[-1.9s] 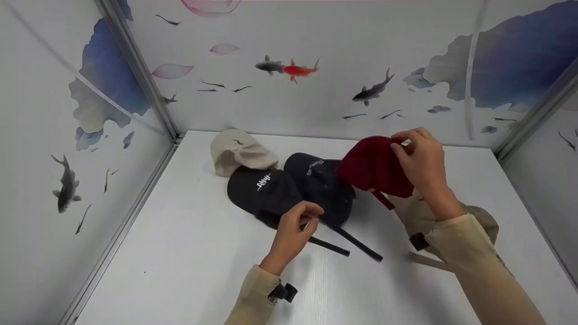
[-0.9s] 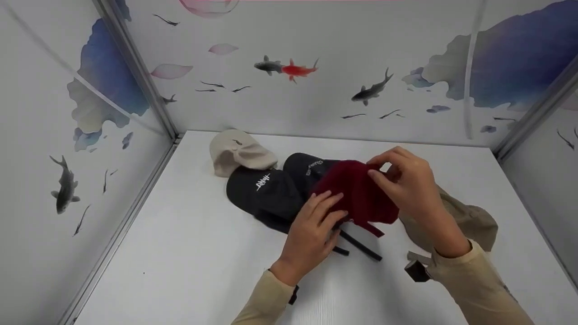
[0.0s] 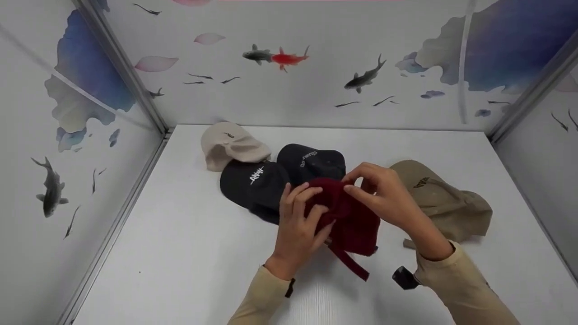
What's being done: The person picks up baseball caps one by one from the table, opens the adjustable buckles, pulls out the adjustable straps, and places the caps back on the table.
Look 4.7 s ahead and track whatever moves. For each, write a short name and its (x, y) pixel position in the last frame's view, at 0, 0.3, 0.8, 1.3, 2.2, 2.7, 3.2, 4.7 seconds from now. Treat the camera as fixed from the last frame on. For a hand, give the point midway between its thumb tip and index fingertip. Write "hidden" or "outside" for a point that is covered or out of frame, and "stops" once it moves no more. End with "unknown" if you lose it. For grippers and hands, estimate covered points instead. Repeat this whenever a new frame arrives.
dark red baseball cap: (343, 215) (336, 217) (336, 214) (336, 212) (333, 203) (327, 199) (327, 199) (330, 202)
right hand: (347, 186) (348, 192) (338, 227) (352, 221) (349, 217) stops

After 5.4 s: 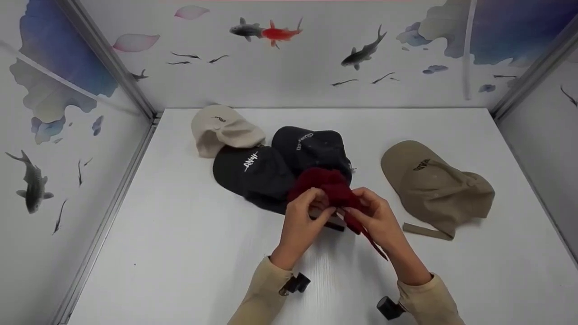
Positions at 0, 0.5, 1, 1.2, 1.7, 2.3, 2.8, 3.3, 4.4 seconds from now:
dark red baseball cap: (328, 190) (325, 191) (326, 189) (326, 188) (329, 193) (332, 195) (330, 193) (329, 193) (328, 206)
left hand: (337, 205) (332, 202) (330, 201) (336, 206) (330, 207) (322, 201) (337, 204) (331, 206) (321, 201)
right hand: (348, 204) (351, 206) (349, 206) (348, 205) (350, 207) (352, 208) (350, 205) (349, 206) (359, 211)

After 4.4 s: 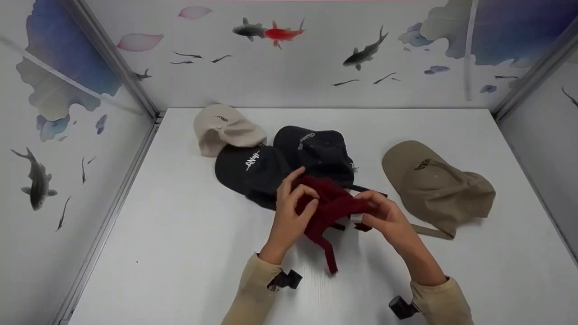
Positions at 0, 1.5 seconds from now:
dark red baseball cap: (330, 204) (365, 200)
right hand: (360, 209) (374, 168)

